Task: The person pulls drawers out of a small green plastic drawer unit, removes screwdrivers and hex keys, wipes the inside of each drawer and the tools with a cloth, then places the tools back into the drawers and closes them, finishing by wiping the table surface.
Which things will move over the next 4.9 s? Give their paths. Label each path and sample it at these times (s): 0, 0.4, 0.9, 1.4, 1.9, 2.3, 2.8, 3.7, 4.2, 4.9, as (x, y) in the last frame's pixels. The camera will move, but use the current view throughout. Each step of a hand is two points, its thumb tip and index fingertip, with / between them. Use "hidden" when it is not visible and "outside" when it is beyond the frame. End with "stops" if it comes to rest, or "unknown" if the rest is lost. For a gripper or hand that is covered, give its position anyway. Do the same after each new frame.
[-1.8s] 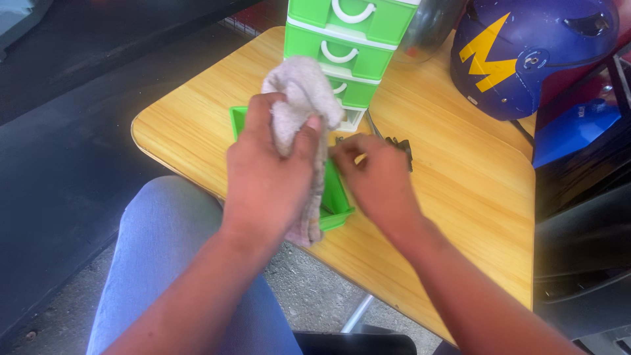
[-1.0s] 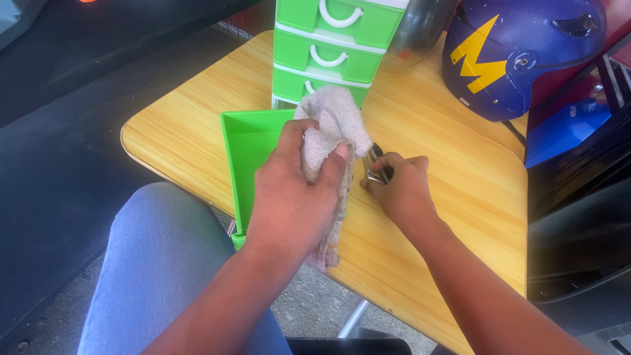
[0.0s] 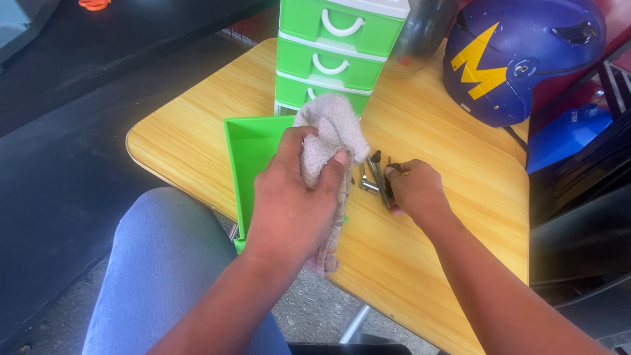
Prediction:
pale grey cloth: (330, 148) (323, 137) (272, 119) (317, 124) (319, 130) (317, 134) (318, 139) (304, 163) (248, 138) (299, 125)
long black screwdriver handle: (390, 187) (394, 157) (330, 170) (246, 175) stops
stubby black screwdriver: (386, 148) (396, 137) (315, 155) hidden hidden hidden hidden hidden (292, 182) hidden
chrome socket wrench: (367, 181) (367, 181) (367, 181) (367, 181) (351, 177) (366, 172) (375, 131) (325, 192) (311, 176) (294, 162)
left hand: (342, 153)/(314, 129) (329, 139)/(304, 122) (291, 130)/(247, 100) (331, 141)/(299, 113) (335, 144)/(302, 117) (329, 147)/(297, 121) (330, 148)/(297, 126) (319, 178)/(290, 152) (265, 129)/(225, 113) (321, 146)/(287, 124)
right hand: (387, 169)/(395, 177) (407, 137)/(386, 138) (318, 150)/(305, 161) (366, 189)/(381, 163) (355, 189)/(361, 170) (368, 177)/(371, 176) (401, 139)/(393, 143) (324, 227)/(327, 208) (355, 201)/(360, 187) (323, 208)/(321, 197)

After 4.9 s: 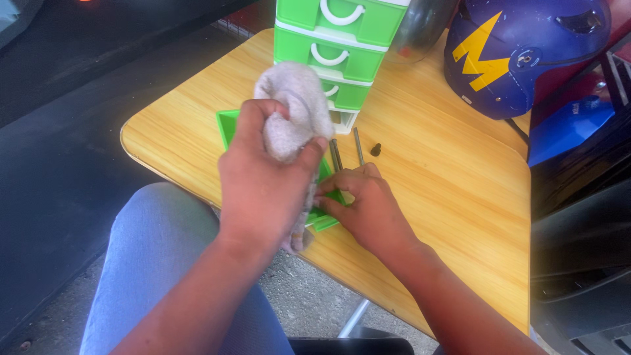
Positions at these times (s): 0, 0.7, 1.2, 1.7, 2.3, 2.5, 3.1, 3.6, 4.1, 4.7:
pale grey cloth: (296, 120) (338, 150) (336, 155) (327, 125) (268, 112) (297, 124) (313, 139) (315, 140) (338, 129) (295, 122)
chrome socket wrench: (293, 164) (276, 156) stops
long metal screwdriver shaft: (359, 149) (359, 149) (359, 149) (359, 149) (359, 149) (359, 149) (359, 149) (367, 181) hidden hidden
left hand: (320, 142)/(284, 118) (355, 177)/(329, 147) (356, 179)/(330, 147) (349, 135)/(305, 102) (285, 117)/(245, 96) (316, 134)/(281, 111) (330, 151)/(298, 128) (331, 152)/(298, 129) (365, 136)/(322, 106) (298, 118)/(253, 98)
right hand: (322, 206)/(320, 194) (362, 186)/(373, 167) (369, 183)/(374, 178) (339, 149)/(324, 152) (331, 165)/(321, 145) (360, 166)/(367, 144) (350, 181)/(355, 168) (370, 185)/(375, 174) (363, 148)/(344, 149) (316, 142)/(299, 154)

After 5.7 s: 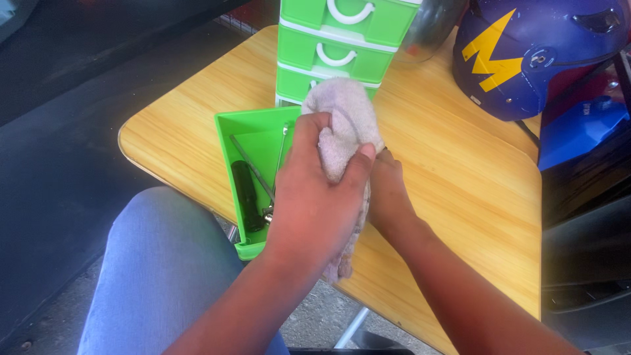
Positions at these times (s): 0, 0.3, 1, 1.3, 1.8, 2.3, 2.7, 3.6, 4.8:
pale grey cloth: (345, 138) (333, 141) (329, 142) (327, 140) (230, 97) (354, 130) (355, 124) (264, 124) (298, 186)
green plastic drawer: (264, 173) (264, 173) (264, 173) (264, 173) (264, 173) (264, 173) (264, 173) (264, 173) (361, 165)
pair of short metal bits: hidden hidden (372, 166) (352, 164) (303, 159) hidden hidden (394, 194) (394, 194)
small black knob: (385, 151) (385, 151) (385, 151) (385, 152) (385, 154) (385, 155) hidden hidden (395, 181)
left hand: (365, 145)/(329, 118) (356, 151)/(319, 125) (351, 150)/(315, 124) (351, 138)/(316, 110) (254, 87)/(214, 61) (377, 146)/(349, 114) (379, 129)/(345, 101) (279, 125)/(248, 99) (320, 183)/(282, 152)
right hand: (349, 151)/(345, 141) (359, 173)/(359, 172) (376, 172)/(374, 177) (339, 159)/(328, 162) (317, 170)/(309, 166) (373, 152)/(374, 143) (368, 143)/(352, 136) (329, 163)/(327, 157) (418, 185)/(424, 180)

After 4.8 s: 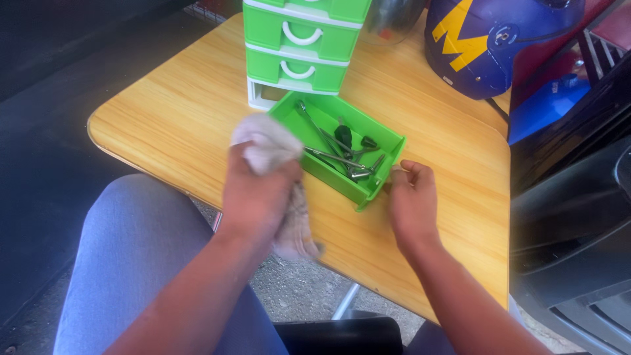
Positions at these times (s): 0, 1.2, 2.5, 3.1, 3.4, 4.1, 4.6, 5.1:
pale grey cloth: (278, 173) (259, 157) (289, 189) (261, 204) (268, 207) (222, 216) (230, 201) (241, 205)
green plastic drawer: (337, 148) (341, 187) (319, 160) (315, 164) (312, 164) (300, 151) (297, 145) (297, 141)
left hand: (299, 168)/(261, 139) (270, 135)/(240, 116) (309, 192)/(272, 145) (276, 168)/(233, 169) (283, 161)/(262, 164) (251, 175)/(242, 154) (252, 158)/(248, 151) (262, 160)/(262, 161)
right hand: (398, 168)/(404, 164) (394, 172)/(402, 173) (370, 198)/(368, 200) (361, 159)/(376, 156) (356, 169)/(367, 191) (346, 164)/(351, 184) (336, 157)/(342, 175) (338, 152)/(347, 168)

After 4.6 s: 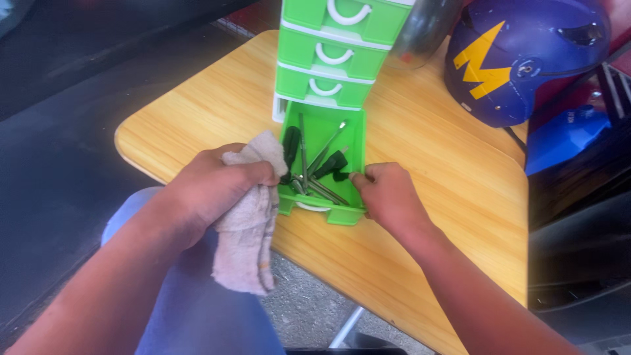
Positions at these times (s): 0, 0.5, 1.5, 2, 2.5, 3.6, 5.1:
pale grey cloth: (248, 212) (258, 217) (268, 208) (273, 167) (282, 158) (447, 67) (325, 216)
green plastic drawer: (319, 163) (318, 158) (325, 154) (319, 136) (335, 153) (359, 236) (319, 178)
green and white drawer unit: (335, 51) (335, 51) (335, 51) (335, 51) (363, 55) (391, 154) (386, 93)
left hand: (272, 171)/(268, 164) (282, 174)/(281, 174) (284, 167)/(279, 156) (273, 134)/(266, 116) (299, 131)/(297, 97) (454, 87)/(444, 55) (428, 235)/(444, 178)
right hand: (352, 173)/(356, 191) (354, 168)/(362, 184) (358, 150)/(366, 175) (321, 163)/(385, 84) (339, 154)/(373, 124) (514, 72)/(497, 56) outside

